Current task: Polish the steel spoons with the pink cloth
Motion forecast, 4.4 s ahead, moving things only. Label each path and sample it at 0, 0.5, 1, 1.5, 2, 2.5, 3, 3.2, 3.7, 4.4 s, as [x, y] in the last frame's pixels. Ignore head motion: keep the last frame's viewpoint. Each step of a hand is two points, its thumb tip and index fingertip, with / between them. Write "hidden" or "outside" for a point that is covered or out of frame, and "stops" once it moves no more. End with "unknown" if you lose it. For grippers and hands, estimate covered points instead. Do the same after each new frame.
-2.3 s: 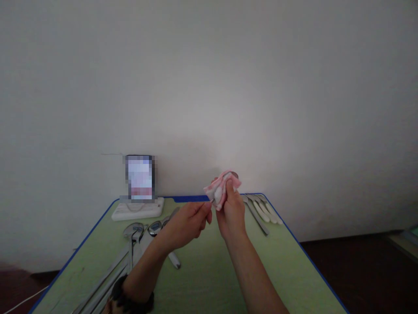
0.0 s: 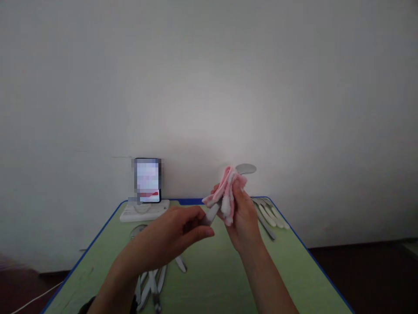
pink and white cloth: [226, 192] [217, 196] [215, 195] [217, 197] [235, 189] [233, 189] [233, 192] [226, 196] [237, 193] [230, 194]
round steel spoon: [224, 197] [220, 191] [219, 189] [222, 190] [229, 198] [222, 200] [224, 207] [220, 208] [214, 204] [219, 203]
left hand: [212, 228]/[198, 236] [210, 215]/[201, 226] [207, 212]/[200, 231] [209, 214]/[201, 243] [211, 222]/[206, 243] [215, 213]/[213, 229] [213, 228]/[207, 242] [211, 227]/[206, 241] [202, 226]/[192, 242] [216, 214]/[201, 235]
right hand: [236, 178]/[221, 183] [224, 186]/[205, 193] [222, 184]/[203, 188] [226, 183]/[202, 192] [248, 177]/[232, 172] [253, 177]/[233, 173] [239, 180]/[230, 184] [232, 182]/[220, 191] [236, 183]/[226, 184] [233, 180]/[223, 182]

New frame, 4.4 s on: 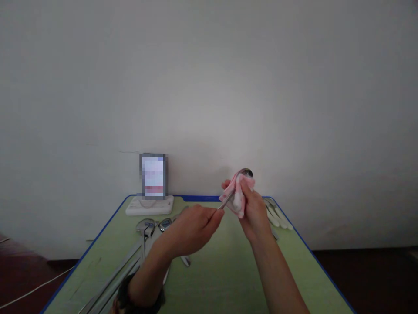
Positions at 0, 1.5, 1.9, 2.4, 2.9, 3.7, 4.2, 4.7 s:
pink and white cloth: [237, 192] [230, 211] [246, 187] [239, 190] [241, 238] [243, 193] [240, 191] [245, 189]
round steel spoon: [227, 200] [209, 210] [229, 200] [220, 199] [211, 226] [217, 205] [226, 203] [229, 201]
left hand: [224, 211]/[209, 230] [196, 207]/[191, 220] [223, 201]/[225, 211] [216, 208]/[214, 216] [210, 213]/[198, 227] [203, 193]/[203, 199] [229, 207]/[233, 212] [239, 234]/[216, 244]
right hand: [241, 178]/[231, 180] [227, 209]/[223, 213] [252, 177]/[243, 176] [240, 179]/[232, 179] [232, 233]/[226, 232] [236, 187]/[230, 184] [243, 179]/[232, 178] [250, 174]/[239, 174]

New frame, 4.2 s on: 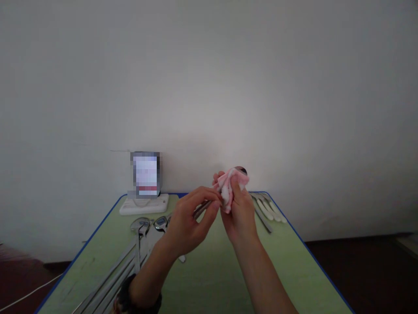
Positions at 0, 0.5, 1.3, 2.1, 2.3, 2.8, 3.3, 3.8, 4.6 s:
pink and white cloth: [231, 186] [236, 184] [226, 189] [233, 230] [234, 231] [229, 245] [238, 190] [230, 186] [244, 229]
round steel spoon: [216, 199] [219, 197] [213, 198] [206, 222] [208, 225] [201, 234] [213, 202] [219, 194] [213, 218]
left hand: [218, 202]/[222, 207] [228, 228]/[205, 239] [216, 214]/[192, 228] [199, 220]/[195, 230] [202, 219]/[200, 212] [203, 215]/[197, 225] [207, 193]/[204, 201] [219, 202]/[220, 204] [207, 221]/[209, 224]
right hand: [233, 174]/[222, 174] [241, 169]/[230, 170] [231, 174]/[222, 179] [225, 224]/[222, 229] [227, 228]/[226, 232] [221, 243]/[223, 245] [232, 183]/[225, 182] [235, 173]/[220, 174] [232, 219]/[235, 231]

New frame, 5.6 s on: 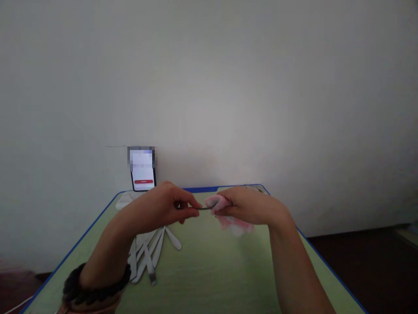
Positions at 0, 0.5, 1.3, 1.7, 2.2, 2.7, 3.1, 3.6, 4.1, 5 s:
pink and white cloth: [228, 216] [228, 164] [227, 165] [219, 170] [229, 166] [218, 169] [224, 168] [222, 171] [221, 170] [217, 172]
round steel spoon: [202, 208] [208, 180] [215, 183] [216, 177] [215, 183] [208, 180] [214, 182] [213, 183] [216, 184] [211, 181]
left hand: [201, 211]/[200, 215] [202, 187]/[204, 187] [213, 199]/[205, 213] [214, 189]/[211, 200] [212, 195]/[205, 207] [210, 194]/[203, 205] [211, 196]/[205, 207] [211, 197]/[205, 207] [216, 199]/[211, 208] [209, 194]/[204, 204]
right hand: [216, 212]/[219, 217] [225, 155]/[219, 155] [234, 151]/[222, 156] [225, 157]/[211, 168] [231, 152]/[222, 155] [222, 153]/[209, 165] [228, 153]/[217, 161] [225, 153]/[213, 163] [225, 154]/[212, 161] [220, 159]/[208, 162]

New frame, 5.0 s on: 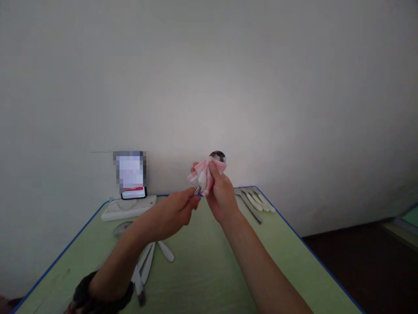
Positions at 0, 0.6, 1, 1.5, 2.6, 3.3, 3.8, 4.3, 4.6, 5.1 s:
pink and white cloth: [206, 174] [208, 198] [207, 209] [207, 209] [207, 209] [207, 209] [207, 209] [207, 209] [207, 209] [202, 220]
round steel spoon: [201, 184] [189, 176] [203, 184] [237, 182] [248, 200] [247, 200] [247, 199] [246, 199] [246, 199] [247, 203]
left hand: [199, 198]/[194, 209] [186, 187]/[181, 199] [197, 194]/[196, 205] [210, 207]/[204, 215] [200, 221]/[204, 206] [200, 223]/[205, 210] [200, 223]/[205, 212] [200, 223]/[205, 211] [200, 223]/[205, 212] [196, 231]/[198, 221]
right hand: [209, 161]/[197, 164] [202, 191]/[202, 198] [205, 185]/[199, 189] [233, 177]/[231, 181] [247, 200]/[245, 197] [251, 199]/[248, 197] [249, 199]/[248, 196] [249, 200]/[247, 197] [246, 199]/[245, 196] [218, 230]/[203, 206]

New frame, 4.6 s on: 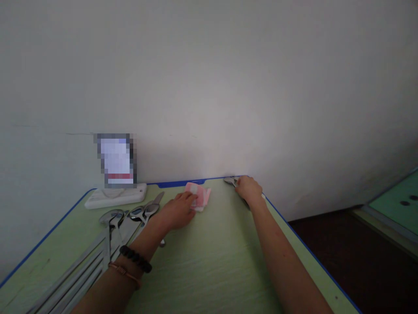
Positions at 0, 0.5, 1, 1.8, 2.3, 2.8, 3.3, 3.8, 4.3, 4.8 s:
pink and white cloth: [199, 196] [193, 207] [168, 208] [132, 235] [156, 211] [204, 203] [204, 205] [202, 206] [202, 203] [205, 197]
round steel spoon: [107, 241] hidden hidden [97, 249] [93, 256] [166, 241] [175, 235] [128, 237] [149, 235] [177, 227]
left hand: [192, 210]/[197, 199] [188, 218]/[190, 208] [136, 216]/[138, 206] [105, 227]/[110, 222] [121, 215]/[132, 194] [174, 223]/[175, 198] [170, 240]/[168, 237] [126, 239]/[118, 249] [145, 242]/[139, 250] [182, 226]/[186, 229]
right hand: [238, 187]/[237, 184] [209, 217]/[195, 194] [187, 210]/[181, 202] [165, 233]/[157, 224] [175, 208]/[175, 204] [204, 208]/[208, 205] [202, 210]/[206, 209] [201, 209]/[205, 208] [202, 207]/[205, 206] [205, 202]/[206, 193]

